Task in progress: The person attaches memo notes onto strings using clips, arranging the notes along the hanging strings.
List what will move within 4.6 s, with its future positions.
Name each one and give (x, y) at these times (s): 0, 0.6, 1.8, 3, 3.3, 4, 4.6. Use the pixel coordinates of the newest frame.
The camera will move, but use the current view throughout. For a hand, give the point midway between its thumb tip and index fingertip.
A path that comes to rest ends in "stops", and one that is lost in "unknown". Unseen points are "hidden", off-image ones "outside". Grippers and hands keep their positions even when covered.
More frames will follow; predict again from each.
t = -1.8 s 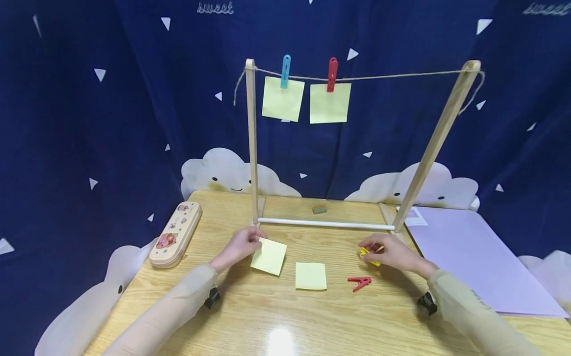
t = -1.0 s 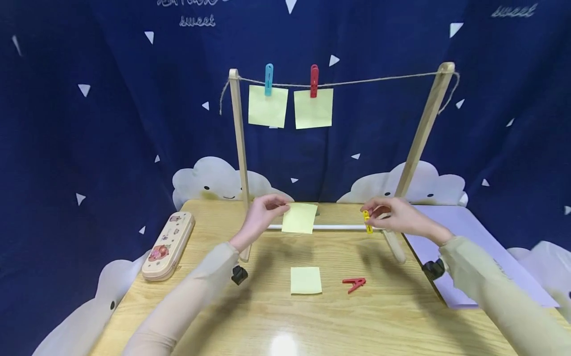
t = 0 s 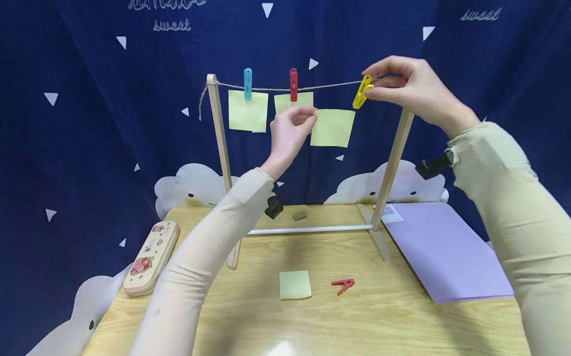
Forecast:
pale yellow memo note: (332, 128) (341, 116) (338, 114) (337, 112) stops
yellow clothespin: (362, 92) (349, 64) (339, 76) (336, 84) stops
left hand: (319, 114) (326, 104) (323, 102) (321, 100) (321, 100) (320, 100) (317, 111)
right hand: (369, 86) (356, 55) (344, 65) (338, 71) (338, 71) (336, 72) (340, 70)

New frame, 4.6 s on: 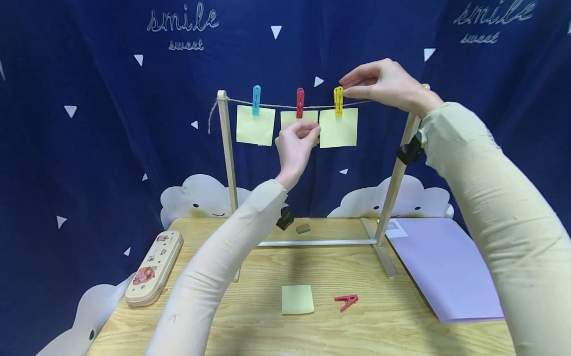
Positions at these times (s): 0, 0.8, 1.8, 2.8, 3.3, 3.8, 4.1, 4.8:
left hand: (322, 126) (302, 176) (283, 276) (286, 310) (289, 311) (288, 307) (289, 306) (287, 297)
right hand: (345, 88) (364, 153) (358, 268) (352, 284) (350, 289) (348, 293) (346, 296) (346, 298)

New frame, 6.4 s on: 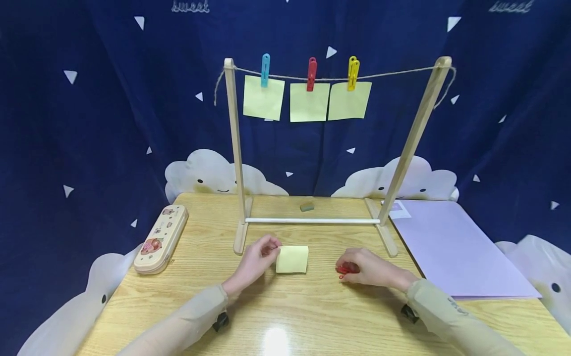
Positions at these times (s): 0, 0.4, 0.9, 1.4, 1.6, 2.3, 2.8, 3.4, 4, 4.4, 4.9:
pale yellow memo note: (292, 259) (306, 242) (331, 196) (366, 152) (379, 138) (398, 112) (399, 108) (397, 109) (394, 108) (394, 103) (392, 103)
red clothespin: (346, 269) (352, 255) (374, 224) (409, 158) (423, 128) (446, 63) (420, 53) (408, 57) (403, 63) (404, 64) (402, 67)
left hand: (283, 249) (297, 229) (320, 185) (354, 139) (366, 124) (383, 99) (389, 93) (386, 93) (382, 92) (381, 87) (382, 85)
right hand: (341, 274) (350, 258) (372, 221) (409, 151) (425, 123) (454, 58) (430, 46) (416, 49) (410, 54) stops

